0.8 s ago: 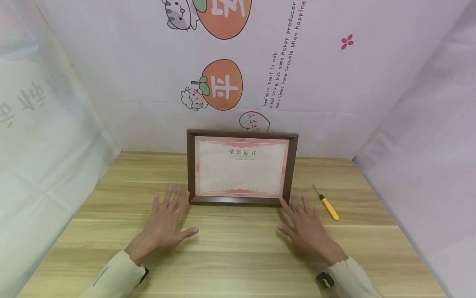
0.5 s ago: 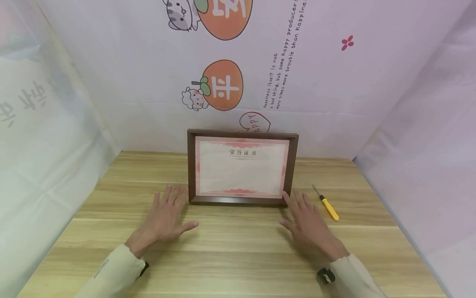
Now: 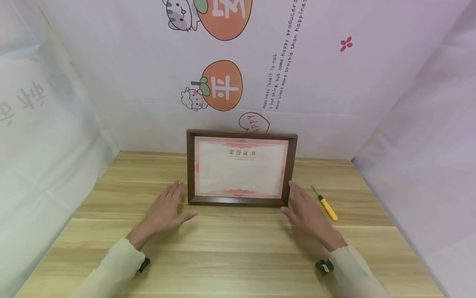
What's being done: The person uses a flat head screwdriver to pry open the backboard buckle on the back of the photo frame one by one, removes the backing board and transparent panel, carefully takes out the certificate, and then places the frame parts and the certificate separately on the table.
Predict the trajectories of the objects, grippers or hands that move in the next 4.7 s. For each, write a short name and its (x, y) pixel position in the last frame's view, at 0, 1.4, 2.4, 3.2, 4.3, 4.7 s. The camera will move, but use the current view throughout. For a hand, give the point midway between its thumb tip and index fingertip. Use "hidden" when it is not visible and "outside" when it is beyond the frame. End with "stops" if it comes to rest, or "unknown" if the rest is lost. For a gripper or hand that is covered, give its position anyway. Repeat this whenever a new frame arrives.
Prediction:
brown wooden photo frame: (241, 168) (241, 168) (240, 168) (241, 166) (241, 177) (242, 183)
left hand: (193, 197) (201, 177) (202, 167) (199, 167) (197, 183) (197, 187)
right hand: (290, 195) (292, 169) (289, 162) (289, 162) (290, 177) (290, 184)

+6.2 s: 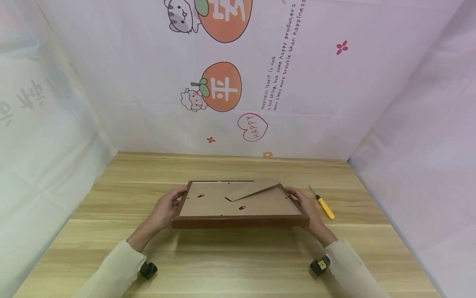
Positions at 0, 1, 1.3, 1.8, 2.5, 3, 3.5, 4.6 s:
brown wooden photo frame: (238, 202) (234, 208) (234, 210) stops
right hand: (291, 196) (292, 199) (290, 201) (287, 203) (286, 205) (286, 206) (286, 208) (326, 197)

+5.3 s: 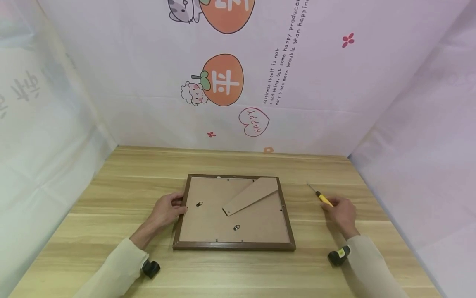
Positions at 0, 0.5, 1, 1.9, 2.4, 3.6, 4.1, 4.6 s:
yellow-handled flat screwdriver: (322, 198) (315, 191) (288, 186) (253, 190) (233, 198) (212, 205) stops
right hand: (329, 203) (322, 193) (293, 187) (260, 192) (241, 200) (221, 206) stops

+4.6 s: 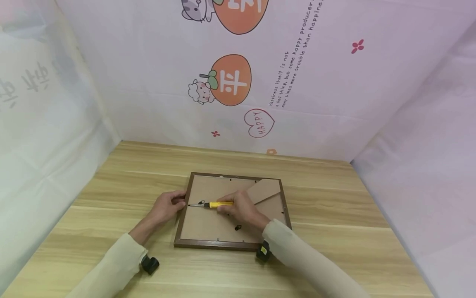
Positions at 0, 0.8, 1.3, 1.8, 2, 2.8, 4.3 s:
yellow-handled flat screwdriver: (213, 204) (213, 203) (211, 202) (204, 197) (200, 194) (186, 189) (222, 198)
right hand: (222, 206) (219, 202) (216, 201) (206, 195) (200, 193) (185, 190) (227, 194)

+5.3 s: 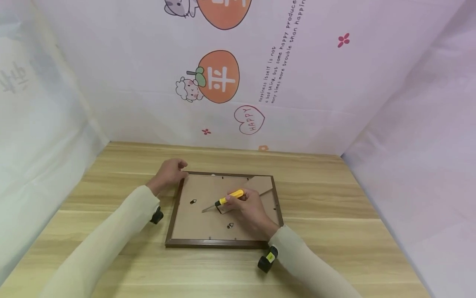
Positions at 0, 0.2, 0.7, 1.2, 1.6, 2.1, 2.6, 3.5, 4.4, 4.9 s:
left hand: (191, 170) (195, 170) (195, 174) (187, 180) (182, 190) (179, 201) (182, 204) (203, 189) (196, 202) (195, 208)

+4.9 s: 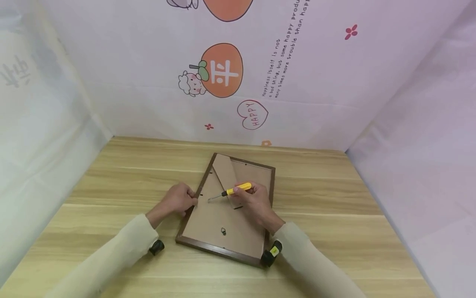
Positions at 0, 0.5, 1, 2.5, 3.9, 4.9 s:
yellow-handled flat screwdriver: (231, 192) (231, 191) (230, 192) (224, 195) (201, 186) (213, 184)
right hand: (239, 188) (239, 187) (238, 187) (232, 194) (199, 187) (215, 182)

